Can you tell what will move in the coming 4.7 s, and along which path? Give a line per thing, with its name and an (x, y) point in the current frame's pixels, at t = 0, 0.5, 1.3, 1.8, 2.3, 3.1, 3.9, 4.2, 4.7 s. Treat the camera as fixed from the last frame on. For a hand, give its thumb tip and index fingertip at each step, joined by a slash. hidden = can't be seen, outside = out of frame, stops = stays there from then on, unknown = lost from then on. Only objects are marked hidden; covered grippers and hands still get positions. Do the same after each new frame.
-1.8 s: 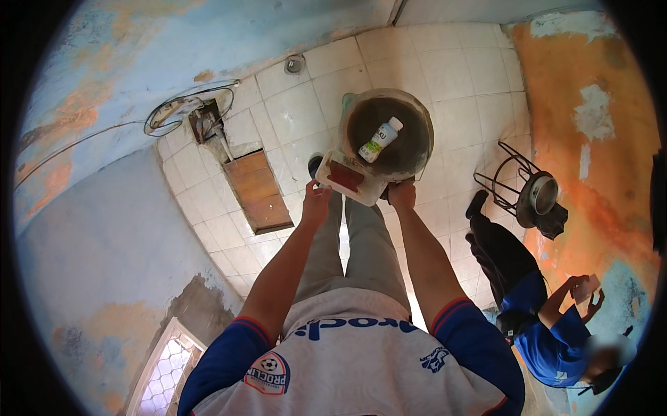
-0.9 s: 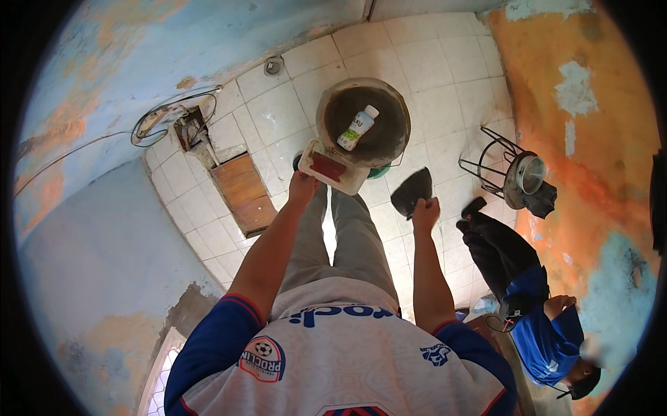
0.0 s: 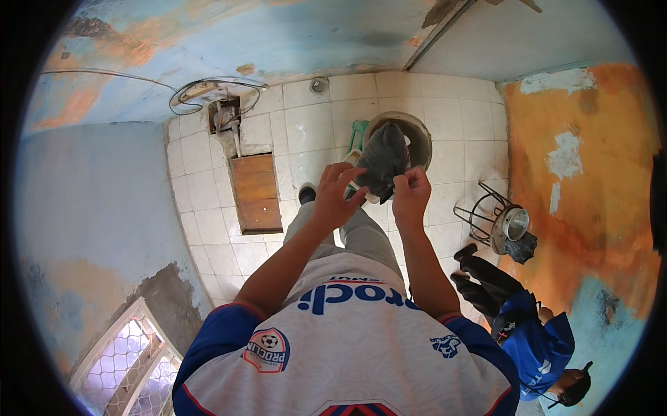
black plastic bag: (382, 159) (370, 214) (405, 221) (398, 199) (390, 190) stops
translucent rectangular plastic container: (353, 166) (353, 166) (362, 175) (355, 175) (358, 177) (358, 177) (359, 177) (359, 177) (338, 168)
left hand: (365, 190)/(362, 171) (323, 202)/(318, 194) (349, 177)/(346, 187) (340, 177)/(336, 183) (346, 180)/(338, 181) (347, 184)/(339, 186) (351, 183)/(340, 185) (350, 184)/(340, 185) (320, 174)/(320, 171)
right hand: (398, 176)/(403, 181) (385, 233)/(391, 239) (412, 236)/(414, 241) (406, 207)/(407, 213) (394, 192)/(396, 194) (393, 192)/(397, 195) (397, 194)/(408, 197) (399, 199)/(408, 201) (404, 205)/(411, 205)

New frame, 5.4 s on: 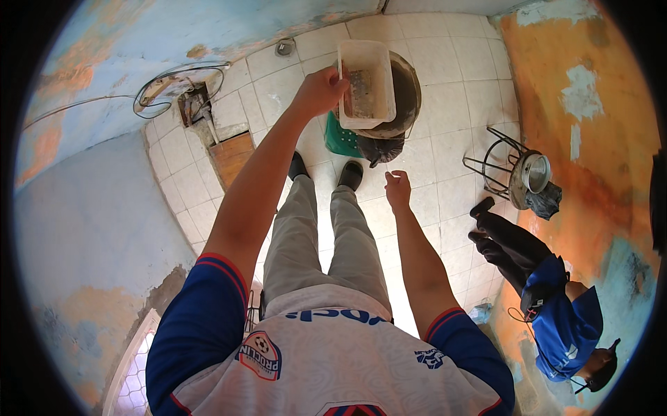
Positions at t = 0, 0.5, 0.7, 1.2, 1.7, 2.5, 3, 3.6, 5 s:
black plastic bag: (379, 149) (379, 149) (379, 149) (379, 149) (378, 148) (361, 177) (239, 196) (91, 273) (54, 246)
left hand: (345, 83)/(337, 88) (348, 81)/(340, 84) (349, 87)/(342, 90) (344, 84)/(335, 87) (308, 161)/(306, 164) (335, 201)/(333, 190) (256, 210)/(246, 207) (100, 251)/(94, 253) (61, 223)/(53, 227)
right hand: (386, 174)/(392, 173) (388, 177)/(392, 177) (387, 178)/(391, 179) (387, 179)/(391, 180) (379, 152)/(391, 156) (368, 177)/(370, 182) (261, 193)/(279, 202) (93, 230)/(105, 232) (66, 212)/(53, 211)

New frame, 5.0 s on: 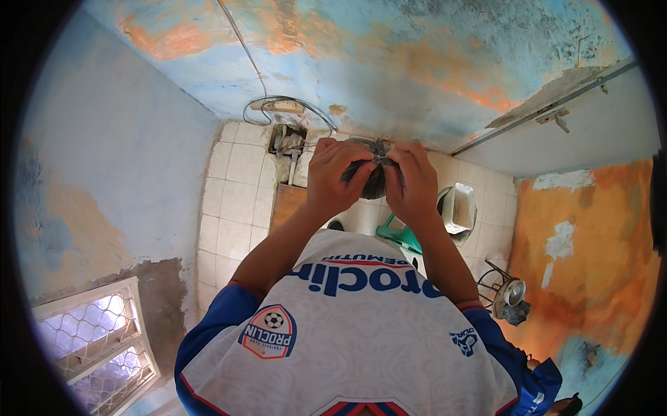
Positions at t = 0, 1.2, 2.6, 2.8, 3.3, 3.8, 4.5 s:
black plastic bag: (373, 171) (414, 241) (410, 236) stops
left hand: (372, 164)/(369, 157) (418, 249)/(419, 246) (415, 245)/(419, 242) (415, 245)/(421, 243) (416, 245)/(420, 244) (417, 242)/(419, 240) (417, 243)/(412, 247)
right hand: (389, 167)/(391, 156) (422, 253)/(424, 250) (420, 244)/(418, 241) stops

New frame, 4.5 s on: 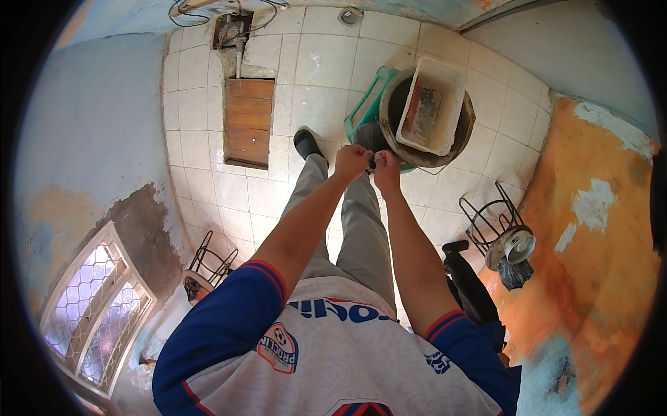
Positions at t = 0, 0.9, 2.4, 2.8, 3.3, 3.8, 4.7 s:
left hand: (370, 153)/(365, 157) (365, 150)/(364, 150) (358, 153)/(359, 144) (363, 155)/(366, 149) (366, 158)/(367, 151) stops

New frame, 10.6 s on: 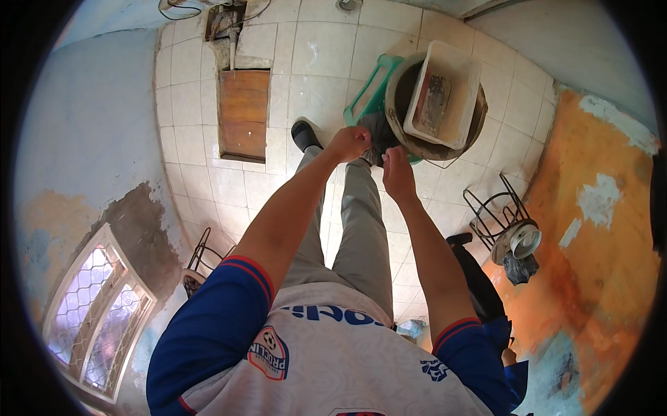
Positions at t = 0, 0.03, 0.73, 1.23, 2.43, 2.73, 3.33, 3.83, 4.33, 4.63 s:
black plastic bag: (377, 135) (377, 136) (378, 140) (383, 137) (381, 138) (388, 144) (383, 144) (377, 144) (341, 170) (276, 167)
left hand: (368, 146)/(365, 145) (368, 145)/(365, 145) (370, 148)/(373, 141) (370, 144)/(372, 141) (369, 141)/(364, 137) (380, 146)/(377, 140) (369, 154)/(373, 148) (346, 145)/(344, 142) (319, 169)/(306, 166) (250, 196)/(257, 179)
right hand: (381, 159)/(385, 155) (381, 159)/(384, 154) (385, 160)/(387, 158) (381, 161)/(386, 161) (388, 159)/(393, 156) (390, 170)/(395, 168) (393, 175)/(399, 172) (395, 184)/(401, 180) (377, 181)/(389, 185) (339, 179)/(358, 185)

